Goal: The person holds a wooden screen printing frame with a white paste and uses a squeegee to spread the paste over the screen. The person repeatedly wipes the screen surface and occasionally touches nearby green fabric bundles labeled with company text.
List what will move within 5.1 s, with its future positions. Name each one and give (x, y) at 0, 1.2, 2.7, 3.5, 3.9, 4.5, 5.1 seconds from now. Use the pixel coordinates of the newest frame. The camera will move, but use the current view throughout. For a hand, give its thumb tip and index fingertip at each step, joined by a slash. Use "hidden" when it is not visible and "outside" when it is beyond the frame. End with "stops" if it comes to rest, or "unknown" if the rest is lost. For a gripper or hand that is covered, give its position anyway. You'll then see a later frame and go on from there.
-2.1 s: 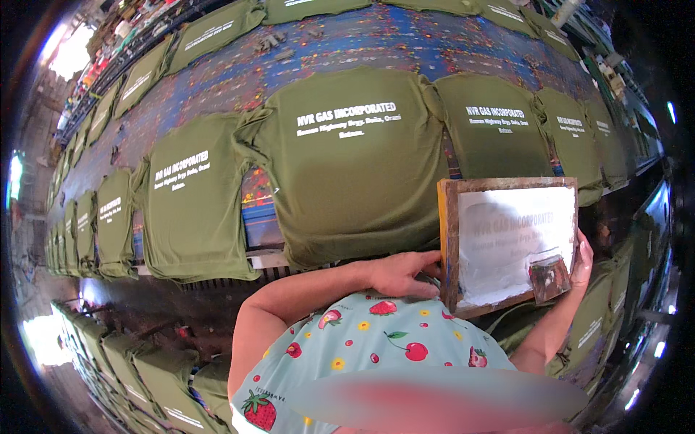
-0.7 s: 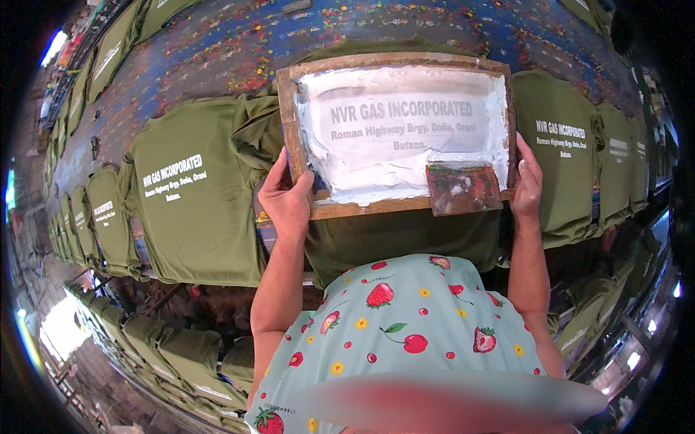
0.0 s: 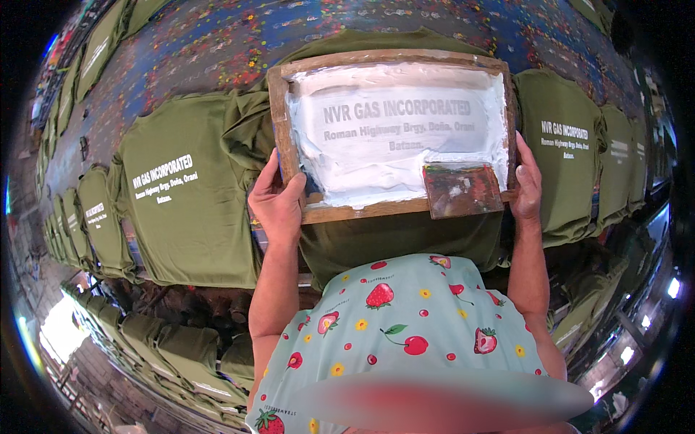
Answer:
small paint-stained squeegee: (463, 190) (459, 191) (440, 190) (447, 189) (456, 183) (456, 183) (450, 161)
left hand: (300, 174)/(279, 148) (299, 176)/(277, 149) (285, 176)/(268, 149) (289, 176)/(269, 150) (297, 169)/(276, 145) stops
right hand: (523, 165)/(512, 134) (516, 159)/(511, 134) (504, 156)/(501, 131) (507, 157)/(503, 131) (510, 154)/(506, 129) (508, 153)/(506, 129) (484, 184)/(470, 168)

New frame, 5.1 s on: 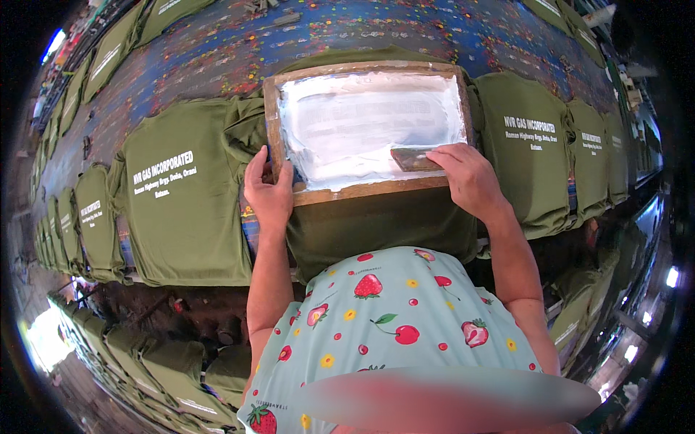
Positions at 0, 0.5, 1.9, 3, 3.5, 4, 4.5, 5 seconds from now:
small paint-stained squeegee: (421, 159) (375, 132) (367, 111) (404, 129) (413, 158) (453, 117) (372, 98) (337, 115)
left hand: (288, 165)/(264, 150) (320, 197)/(270, 164) (316, 199)/(265, 160) (314, 206)/(262, 159) (314, 201)/(265, 157) (317, 195)/(267, 151) (322, 196)/(270, 153) (325, 202)/(272, 157)
right hand: (450, 168)/(435, 154) (399, 134)/(380, 125) (396, 110)/(374, 105) (443, 123)/(422, 117) (450, 164)/(432, 152) (453, 135)/(457, 125) (365, 114)/(371, 109) (354, 116)/(335, 113)

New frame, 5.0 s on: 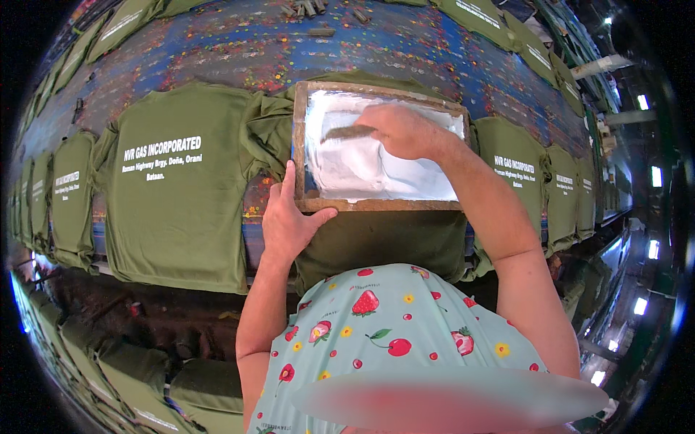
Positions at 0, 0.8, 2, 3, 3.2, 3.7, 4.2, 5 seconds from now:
small paint-stained squeegee: (350, 133) (354, 190) (410, 131) (340, 135) (345, 174) (347, 107) (332, 145) (418, 180)
left hand: (332, 214)/(288, 160) (327, 216)/(286, 163) (319, 221)/(277, 168) (326, 215)/(285, 162) (328, 216)/(286, 162) (329, 216)/(288, 163) (326, 218)/(285, 165) (318, 218)/(275, 168)
right hand: (377, 136)/(359, 129) (389, 183)/(369, 180) (445, 132)/(429, 121) (373, 132)/(352, 123) (380, 172)/(357, 165) (375, 110)/(357, 99) (365, 122)/(344, 128) (453, 177)/(440, 174)

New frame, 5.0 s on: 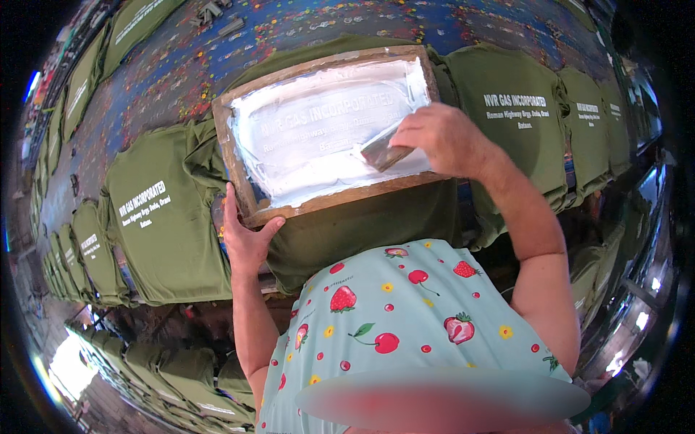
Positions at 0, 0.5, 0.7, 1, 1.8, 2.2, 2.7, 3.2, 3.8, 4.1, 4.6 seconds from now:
wooden screen printing frame: (331, 135) (331, 131) (335, 130) (331, 131) (329, 131) (376, 157) (519, 267) (547, 257) (537, 206) (542, 214) (550, 195)
small paint-stained squeegee: (389, 148) (391, 176) (396, 177) (397, 180) (398, 187) (447, 208) (539, 310) (567, 281) (570, 233) (574, 244) (583, 219)
left hand: (283, 220)/(230, 185) (239, 185)/(228, 177) (229, 168)/(232, 170) (230, 171)/(232, 170) (234, 194)/(221, 179) (261, 205)/(253, 180) (442, 286)/(441, 245) (495, 288)/(496, 272) (481, 237)/(484, 232) (476, 203)/(473, 181) (497, 134)/(472, 95)
right hand: (419, 142)/(400, 143) (420, 165)/(417, 145) (444, 117)/(446, 103) (445, 128)/(445, 112) (467, 139)/(461, 118) (518, 166)/(507, 141) (586, 287)/(582, 268) (603, 247)/(597, 229) (606, 208)/(599, 193) (609, 216)/(603, 201) (613, 190)/(606, 175)

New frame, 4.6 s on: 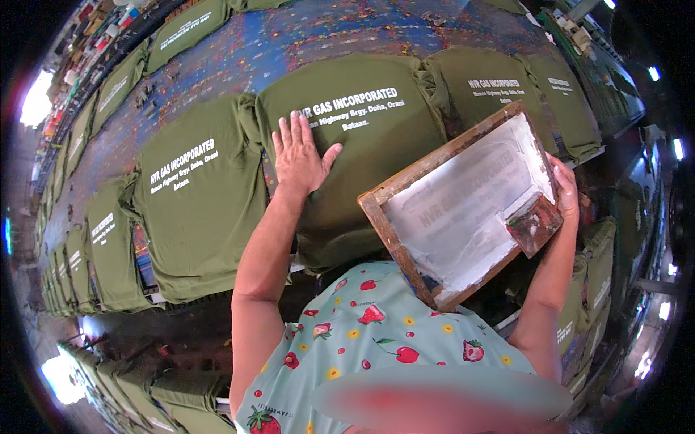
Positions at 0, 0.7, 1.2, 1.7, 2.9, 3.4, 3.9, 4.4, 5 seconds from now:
wooden screen printing frame: (465, 204) (514, 196) (518, 200) (516, 208) (483, 164) (348, 123) (348, 127) stops
small paint-stained squeegee: (533, 224) (559, 221) (561, 226) (556, 235) (539, 215) (421, 159) (419, 156) (424, 163) (421, 168)
left hand: (337, 147)/(299, 118) (346, 128)/(311, 105) (398, 109)/(365, 79) (470, 112)/(448, 83) (414, 205)/(393, 158) (279, 170)/(261, 153) stops
right hand: (555, 167)/(543, 154) (583, 174)/(575, 163) (585, 182)/(577, 172) (582, 193)/(574, 181) (571, 173)/(563, 163) (460, 112)/(449, 104) unknown

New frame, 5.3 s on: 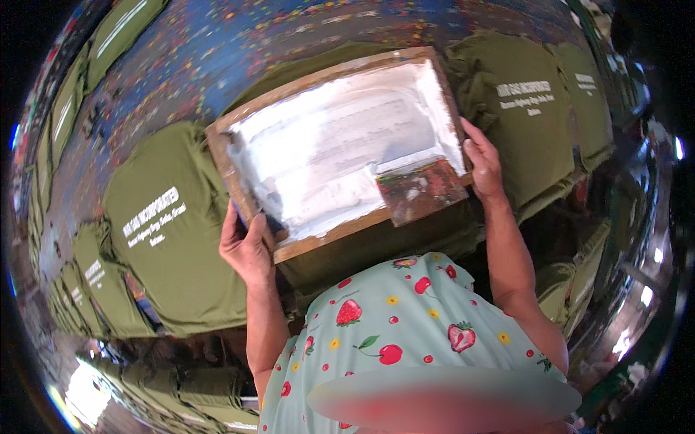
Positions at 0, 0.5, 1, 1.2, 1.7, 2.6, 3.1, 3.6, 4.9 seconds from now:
small paint-stained squeegee: (421, 191) (410, 196) (406, 198) (405, 198) (419, 191) (430, 183) (415, 187) (376, 181) (289, 143)
left hand: (259, 218)/(237, 197) (252, 220)/(231, 197) (251, 221)/(230, 197) (252, 221)/(230, 197) (257, 216)/(234, 197) (265, 210)/(240, 189) (264, 209)/(242, 186) (265, 202)/(243, 180) (267, 203)/(245, 181)
right hand: (466, 141)/(458, 120) (461, 142)/(453, 122) (459, 143)/(452, 124) (459, 144)/(451, 124) (464, 141)/(457, 121) (469, 139)/(463, 119) (440, 198)/(424, 185) (407, 183)/(386, 175) (324, 138)/(291, 138)

